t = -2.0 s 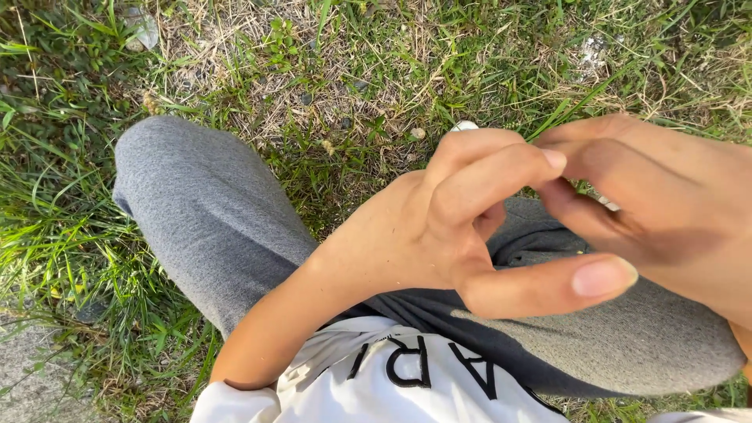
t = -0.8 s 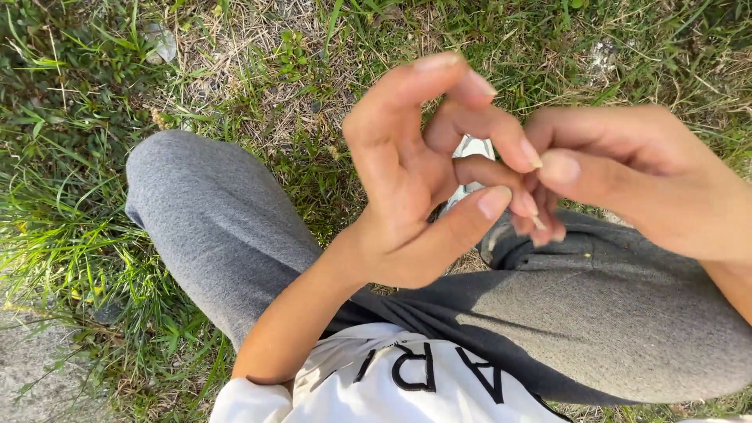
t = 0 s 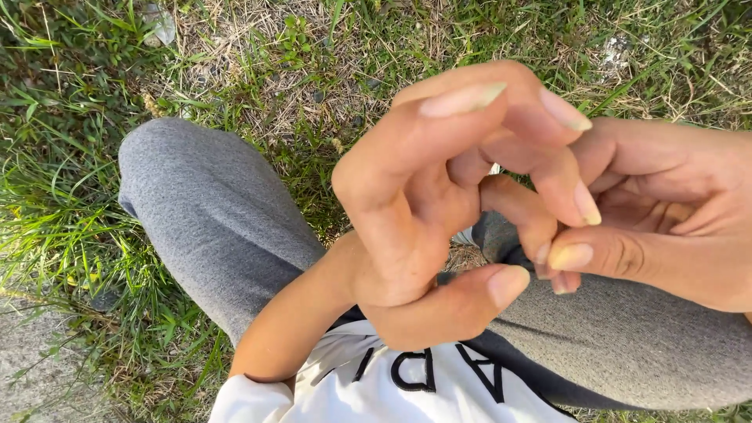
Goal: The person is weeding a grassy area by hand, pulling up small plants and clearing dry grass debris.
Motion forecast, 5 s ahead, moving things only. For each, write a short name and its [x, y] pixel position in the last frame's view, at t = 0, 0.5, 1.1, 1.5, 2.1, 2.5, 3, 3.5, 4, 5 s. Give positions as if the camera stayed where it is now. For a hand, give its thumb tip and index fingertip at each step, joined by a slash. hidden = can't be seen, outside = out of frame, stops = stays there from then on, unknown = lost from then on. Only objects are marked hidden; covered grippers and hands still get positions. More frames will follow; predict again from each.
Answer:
left hand: [514, 248]/[481, 109] [542, 248]/[453, 112] [521, 230]/[470, 158] [524, 267]/[458, 173] [451, 124]/outside [452, 73]/[423, 85] [394, 47]/[402, 131] [406, 47]/[408, 150] [531, 76]/[507, 81] [587, 94]/[587, 75]
right hand: [560, 250]/[567, 241] [555, 253]/[546, 234] [558, 240]/[543, 214] [557, 246]/[544, 226] [419, 188]/[436, 65] [530, 131]/[520, 149] [641, 9]/[692, 112] outside/[700, 66] [517, 67]/[501, 47] [628, 101]/[600, 108]

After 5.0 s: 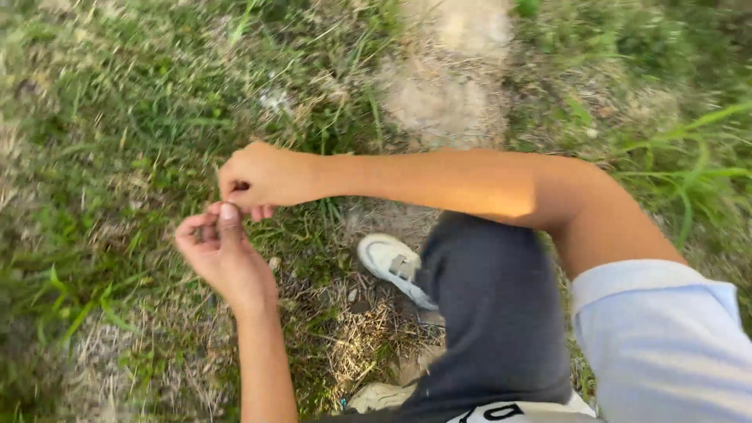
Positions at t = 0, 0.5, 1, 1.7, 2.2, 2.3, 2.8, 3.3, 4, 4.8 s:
leafy weed clump with dry debris: hidden hidden hidden hidden hidden hidden hidden hidden [291, 180] [224, 222]
left hand: [222, 216]/[201, 223] [250, 216]/[233, 218] [240, 222]/[222, 224] [288, 195]/[277, 193] [282, 205]/[265, 206] [274, 211]/[258, 214] [300, 206]/[280, 203] [317, 188]/[300, 191] [286, 167]/[282, 173] [274, 224]/[284, 220]
right hand: [232, 199]/[234, 212] [272, 125]/[302, 112] [243, 220]/[240, 222] [288, 193]/[286, 191] [297, 117]/[307, 112] [289, 164]/[288, 151] [306, 126]/[294, 119] [334, 114]/[328, 113] [328, 136]/[321, 120] [234, 217]/[226, 212]

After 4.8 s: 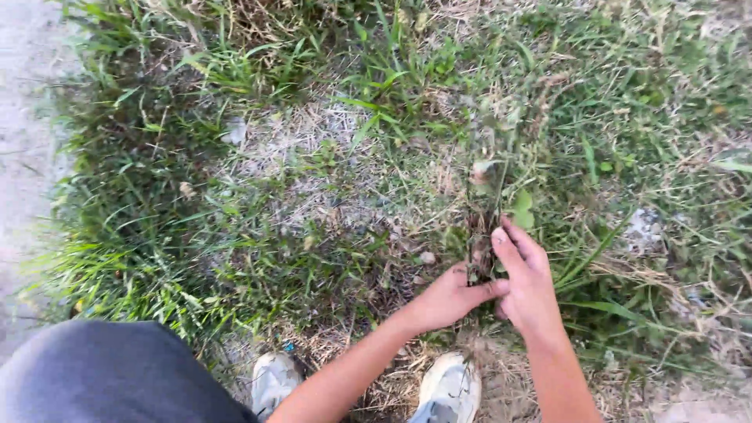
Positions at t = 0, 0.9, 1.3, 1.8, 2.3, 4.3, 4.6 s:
left hand: [498, 285]/[504, 295] [431, 225]/[428, 167] [502, 307]/[508, 263] [561, 318]/[563, 285] [617, 337]/[632, 309] unknown
right hand: [499, 235]/[499, 220] [517, 267]/[520, 249] [569, 328]/[604, 309] [597, 389]/[621, 378] outside unknown

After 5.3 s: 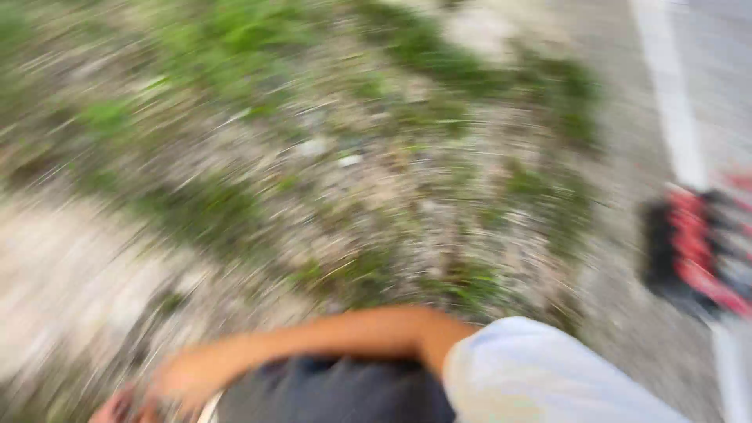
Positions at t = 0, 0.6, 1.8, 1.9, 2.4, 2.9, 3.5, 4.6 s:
small grass tuft with seed heads: [112, 316] [112, 316] [112, 316] [129, 329] [151, 324] [161, 318] [236, 207] [88, 303]
right hand: [174, 394]/[151, 395] [107, 337]/[69, 329] [90, 322]/[104, 315] [83, 337]/[103, 315] [109, 334]/[135, 329] [125, 315]/[131, 324] [222, 187]/[217, 192] [47, 336]/[48, 333]

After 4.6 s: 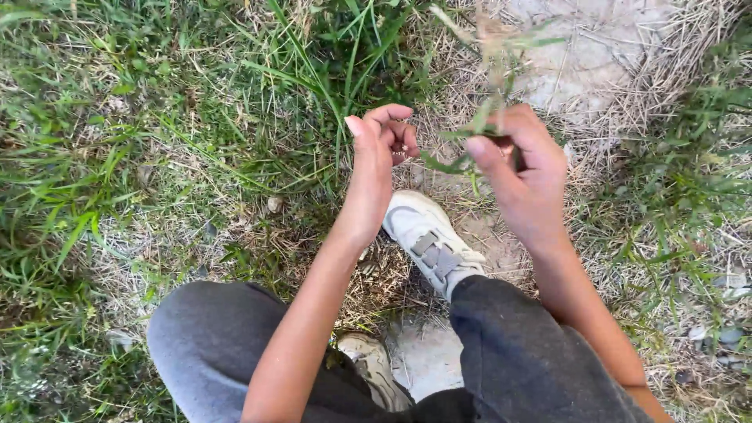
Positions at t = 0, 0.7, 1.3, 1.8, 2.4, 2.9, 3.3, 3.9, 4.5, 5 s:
small grass tuft with seed heads: [484, 121] [442, 149] hidden hidden hidden hidden hidden hidden hidden hidden
long forked green grass stalk: [335, 108] [335, 108] hidden hidden [337, 101] [333, 125] [300, 144] [318, 109] hidden hidden
left hand: [344, 124]/[406, 116] [435, 162]/[426, 136] outside [198, 149]/[191, 126] [355, 106]/[345, 108] [335, 110]/[357, 132] [281, 125]/[292, 151] [314, 161]/[329, 144] outside outside
right hand: [472, 137]/[470, 131] [438, 169]/[441, 151] [373, 159]/[374, 128] [344, 170]/[336, 144] [402, 173]/[394, 156] [389, 160]/[383, 146] [330, 178]/[321, 149] [343, 160]/[342, 148] [294, 212]/[290, 200] [157, 283]/[161, 275]

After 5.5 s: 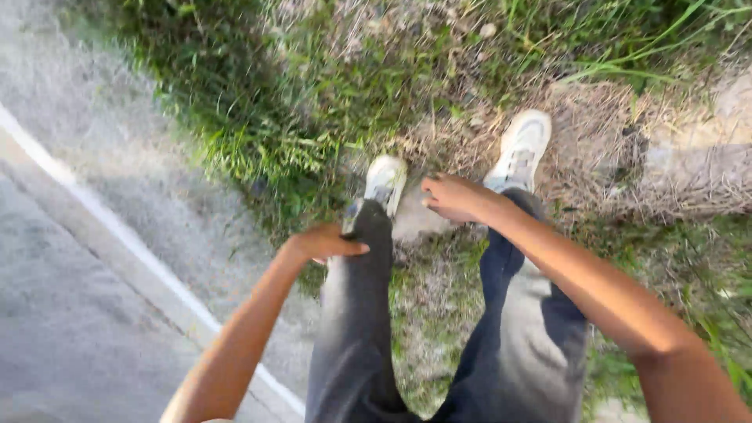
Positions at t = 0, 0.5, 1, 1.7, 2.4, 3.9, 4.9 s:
left hand: [364, 242]/[339, 248] [318, 335]/[306, 340] [331, 358]/[323, 367] [387, 404]/[381, 394] [416, 301]/[418, 303] [441, 301]/[443, 301] [407, 289]/[406, 289]
right hand: [426, 200]/[421, 192] [375, 263]/[369, 256] [380, 284]/[374, 274] [422, 318]/[423, 314] [485, 309]/[491, 302] [414, 313]/[417, 309] [467, 323]/[465, 318]

